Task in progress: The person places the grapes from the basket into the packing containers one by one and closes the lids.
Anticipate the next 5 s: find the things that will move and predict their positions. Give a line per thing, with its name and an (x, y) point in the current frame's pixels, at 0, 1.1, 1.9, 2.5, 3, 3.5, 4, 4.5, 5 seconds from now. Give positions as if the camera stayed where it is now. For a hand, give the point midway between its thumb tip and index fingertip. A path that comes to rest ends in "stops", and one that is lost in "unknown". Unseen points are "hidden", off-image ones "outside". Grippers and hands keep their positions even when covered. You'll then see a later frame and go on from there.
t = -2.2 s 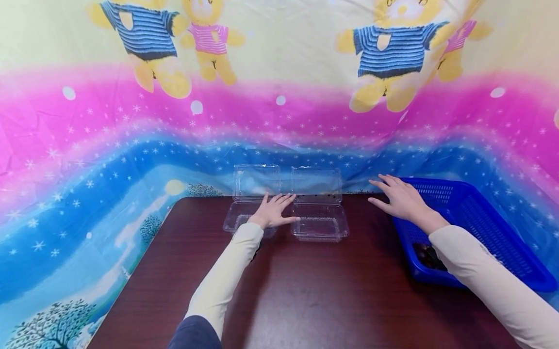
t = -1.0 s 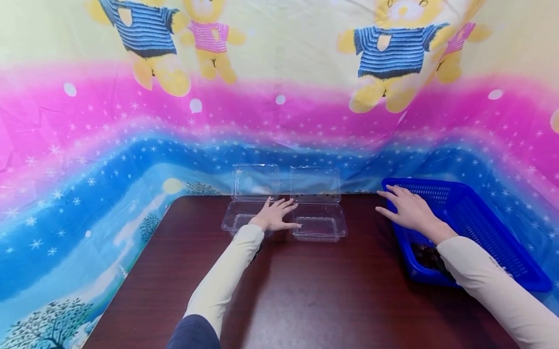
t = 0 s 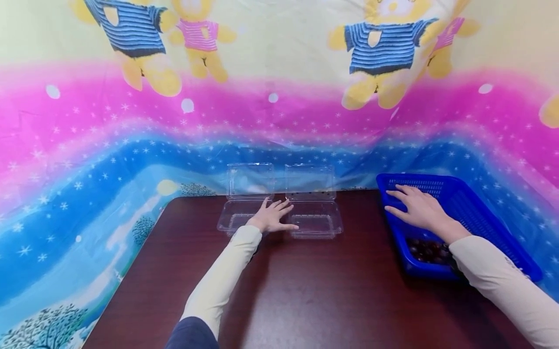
right hand: (390, 201) (403, 208) (411, 215) (421, 218) (430, 223) (436, 227) (446, 231) (451, 236) (455, 243)

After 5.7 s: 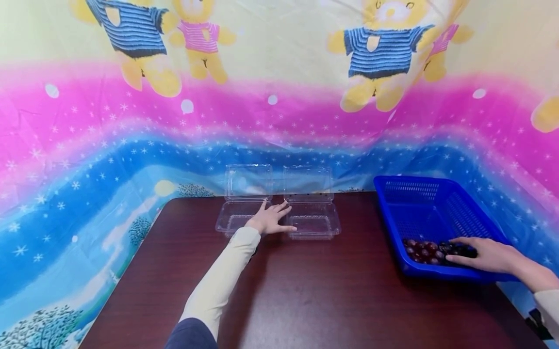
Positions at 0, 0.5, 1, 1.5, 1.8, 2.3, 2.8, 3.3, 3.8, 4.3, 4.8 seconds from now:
bunch of black grapes: (459, 252) (459, 252) (456, 253) (452, 253) (452, 252) (456, 245) (454, 238) (446, 223) (434, 209) (427, 197) (409, 188)
right hand: (454, 251) (453, 255) (451, 256) (448, 256) (448, 254) (453, 243) (450, 232) (446, 216) (434, 202) (426, 190) (410, 182)

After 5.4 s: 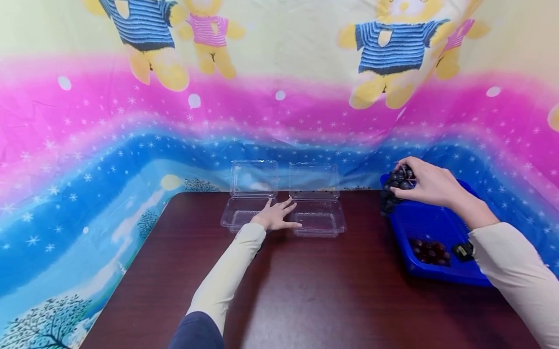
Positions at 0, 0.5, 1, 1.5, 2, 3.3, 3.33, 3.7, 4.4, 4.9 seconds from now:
bunch of black grapes: (397, 188) (380, 190) (371, 193) (357, 194) (348, 196) (336, 203) (335, 203) (335, 207) (330, 209) (327, 209)
right hand: (397, 181) (380, 184) (369, 186) (356, 188) (347, 188) (334, 195) (334, 196) (332, 200) (327, 205) (324, 206)

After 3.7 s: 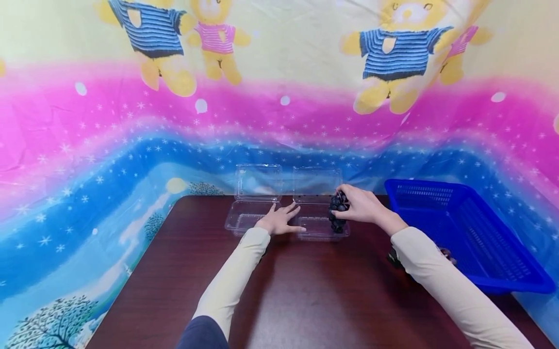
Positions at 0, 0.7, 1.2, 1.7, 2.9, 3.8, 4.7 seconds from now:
bunch of black grapes: (339, 210) (334, 213) (331, 212) (325, 213) (316, 221) stops
right hand: (336, 203) (331, 209) (328, 210) (322, 212) (316, 221) stops

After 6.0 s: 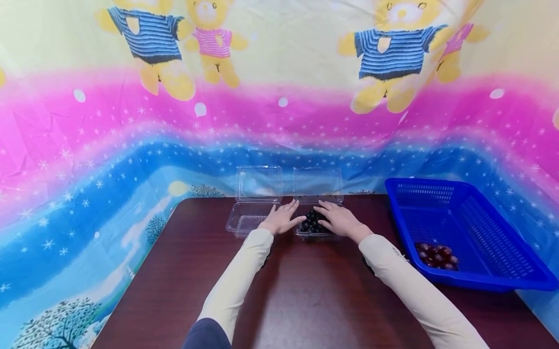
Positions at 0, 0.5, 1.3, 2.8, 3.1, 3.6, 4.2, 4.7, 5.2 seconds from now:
right hand: (319, 216) (328, 212) (335, 208) (342, 203) (342, 203) unknown

